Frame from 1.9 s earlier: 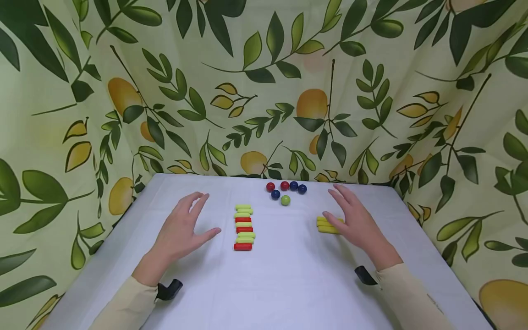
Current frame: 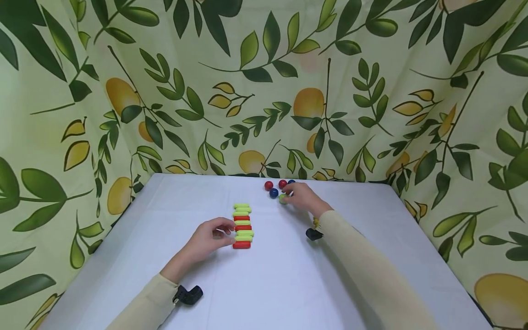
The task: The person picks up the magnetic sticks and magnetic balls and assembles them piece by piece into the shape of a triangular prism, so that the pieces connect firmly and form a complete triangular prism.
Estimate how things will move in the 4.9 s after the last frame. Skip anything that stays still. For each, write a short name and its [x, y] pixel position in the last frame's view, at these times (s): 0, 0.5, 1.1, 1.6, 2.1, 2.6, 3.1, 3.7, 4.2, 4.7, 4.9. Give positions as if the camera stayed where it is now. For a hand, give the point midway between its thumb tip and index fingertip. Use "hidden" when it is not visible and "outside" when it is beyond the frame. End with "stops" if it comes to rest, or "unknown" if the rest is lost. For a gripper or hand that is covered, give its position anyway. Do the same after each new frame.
light green magnetic ball: [283, 198] [284, 199] [286, 198] [295, 221] [295, 225] [296, 225] [295, 227] [293, 236] stops
left hand: [236, 235] [236, 236] [235, 236] [235, 235] [234, 235] [236, 236] [236, 237] [237, 240] [242, 248] [243, 251] [244, 252]
right hand: [284, 198] [285, 201] [288, 200] [297, 222] [297, 227] [298, 228] [297, 230] [294, 237] stops

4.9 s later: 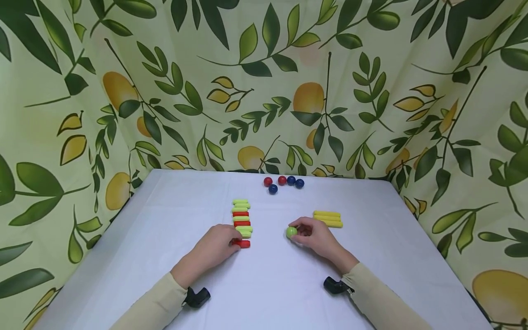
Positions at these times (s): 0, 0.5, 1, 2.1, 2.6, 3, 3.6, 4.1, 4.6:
short red magnetic stick: [243, 244] [254, 235] [267, 227] [272, 231] stops
left hand: [243, 249] [256, 240] [268, 230] [274, 236] [276, 233] [279, 233] [278, 234] [278, 232] [273, 201]

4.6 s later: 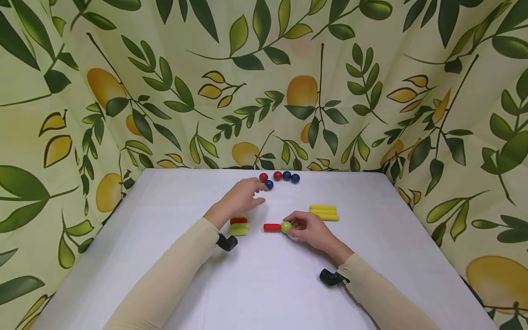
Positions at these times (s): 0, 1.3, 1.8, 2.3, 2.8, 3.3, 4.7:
dark blue magnetic ball: [269, 184] [270, 187] [269, 188] [267, 176] [264, 188] [258, 201] [260, 223]
left hand: [269, 198] [275, 187] [272, 190] [271, 178] [269, 190] [262, 204] [265, 227]

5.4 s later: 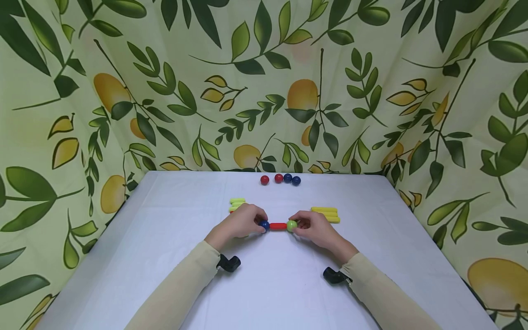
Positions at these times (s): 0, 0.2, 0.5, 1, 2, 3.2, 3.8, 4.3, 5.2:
light green magnetic ball: [291, 225] [292, 226] [292, 226] [293, 227] [292, 226] [291, 231] [291, 236] [286, 249] [282, 254]
short red magnetic stick: [278, 226] [279, 226] [279, 226] [279, 226] [279, 225] [279, 226] [280, 228] [281, 235] [282, 239]
dark blue magnetic ball: [265, 225] [265, 225] [264, 225] [265, 225] [264, 224] [268, 219] [268, 221] [276, 223] [282, 226]
short light green magnetic stick: [241, 234] [241, 234] [241, 234] [241, 234] [245, 236] [259, 228] [259, 225] [265, 226] [271, 228]
left hand: [269, 229] [269, 228] [263, 219] [243, 232] [243, 242] [258, 234] [259, 232] [266, 231] [274, 231]
right hand: [293, 228] [293, 228] [293, 229] [293, 229] [293, 229] [293, 234] [292, 238] [289, 251] [291, 231]

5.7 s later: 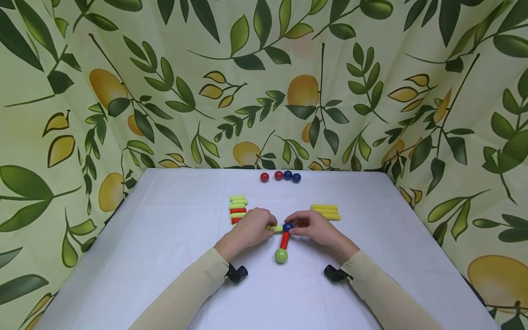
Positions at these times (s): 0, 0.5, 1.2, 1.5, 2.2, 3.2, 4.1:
left hand: [278, 231] [278, 230] [277, 225] [270, 208] [268, 176] [269, 181] [269, 185]

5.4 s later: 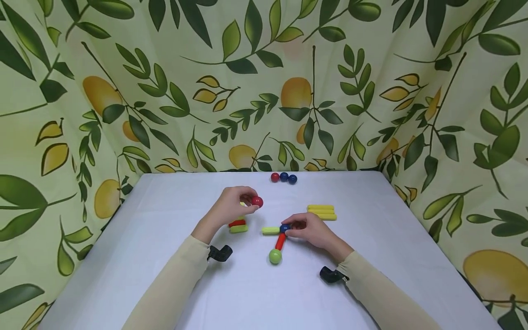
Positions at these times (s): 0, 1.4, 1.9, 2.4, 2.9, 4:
red magnetic ball: [257, 202] [259, 225] stops
left hand: [259, 204] [263, 228] [264, 230] [265, 231] [256, 219] [243, 235]

